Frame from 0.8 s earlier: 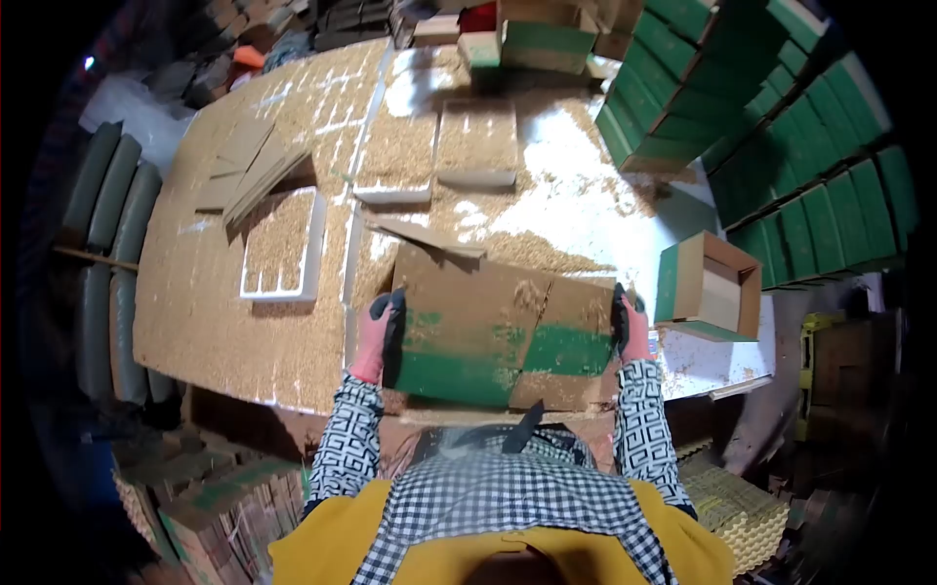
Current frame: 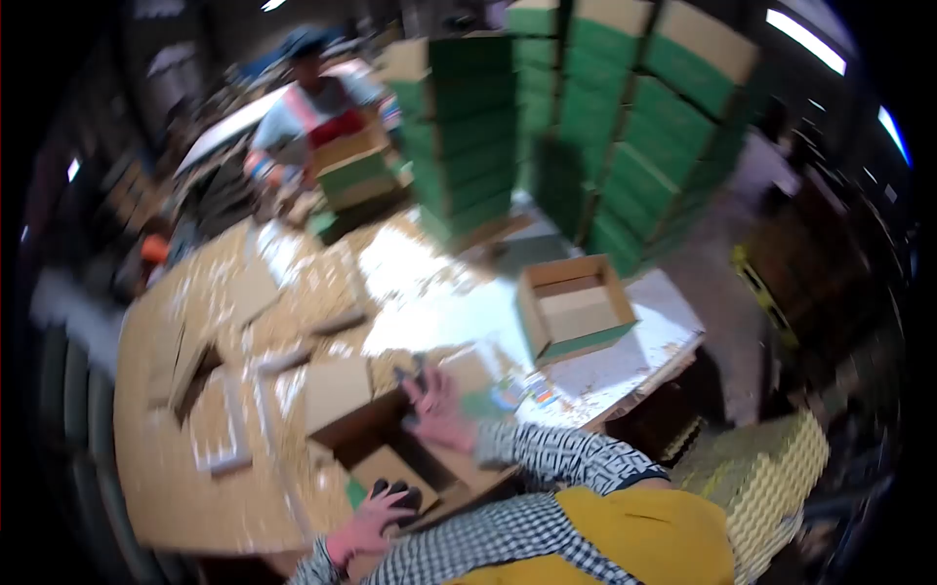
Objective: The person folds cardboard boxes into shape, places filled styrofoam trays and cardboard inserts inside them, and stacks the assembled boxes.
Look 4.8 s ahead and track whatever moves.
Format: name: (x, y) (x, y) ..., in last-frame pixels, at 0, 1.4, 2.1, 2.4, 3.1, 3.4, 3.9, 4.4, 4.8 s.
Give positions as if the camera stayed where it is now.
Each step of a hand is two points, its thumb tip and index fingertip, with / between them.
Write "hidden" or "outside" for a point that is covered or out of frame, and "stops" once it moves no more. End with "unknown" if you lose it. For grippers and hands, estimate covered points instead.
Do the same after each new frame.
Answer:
green and brown cardboard box: (406, 459) (378, 459) (384, 437) (388, 440) (388, 448) stops
filled white styrofoam tray: (218, 421) (218, 421) (218, 424) (210, 405) (421, 403) (411, 435) (389, 445) (402, 447) hidden
flat cardboard insert sheet: (337, 392) (337, 392) (337, 392) (337, 392) (337, 392) (337, 392) (333, 381) (257, 378) (370, 422)
left hand: (404, 541)/(409, 506) (313, 505)/(331, 486) (219, 451)/(215, 473) (198, 424)/(196, 441) (327, 450)/(316, 430) (326, 455)/(330, 435) (322, 403)/(294, 395) (245, 416)/(240, 407) (343, 481)/(341, 463)
right hand: (404, 417)/(403, 375) (458, 443)/(426, 433) (414, 409)/(413, 361) (414, 408)/(411, 364) (444, 400)/(457, 356) (428, 424)/(436, 384) (424, 434)/(431, 403) (548, 399)/(558, 388) (436, 418)/(428, 402)

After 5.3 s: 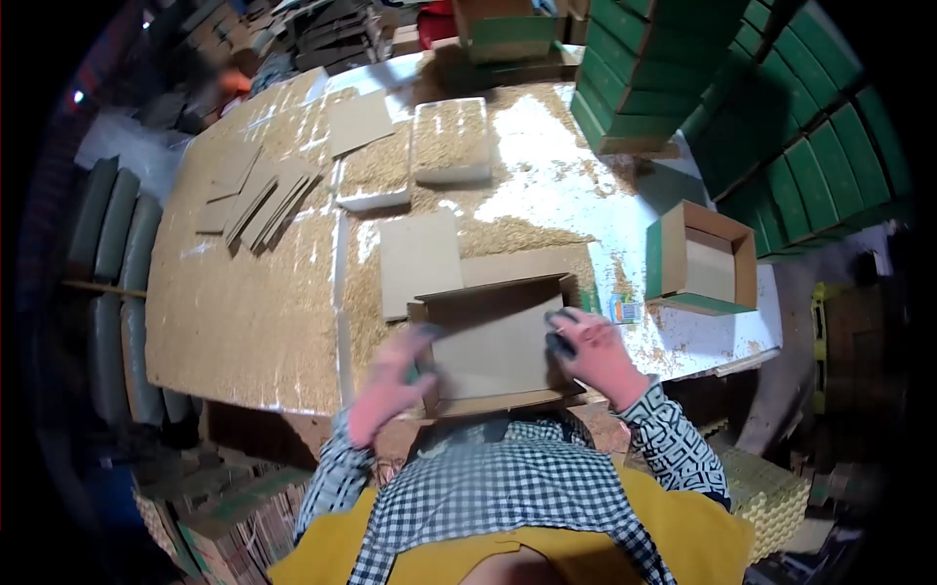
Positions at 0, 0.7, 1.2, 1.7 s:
green and brown cardboard box: (495, 345) (492, 341) (778, 263) (708, 254)
flat cardboard insert sheet: (493, 351) (493, 347) (779, 255) (718, 260)
left hand: (438, 381)/(435, 342) (451, 343)/(434, 327) (672, 308)/(673, 271) (627, 310)/(618, 281)
right hand: (553, 342)/(551, 322) (541, 329)/(572, 296) (811, 296)/(807, 284) (777, 267)/(779, 265)

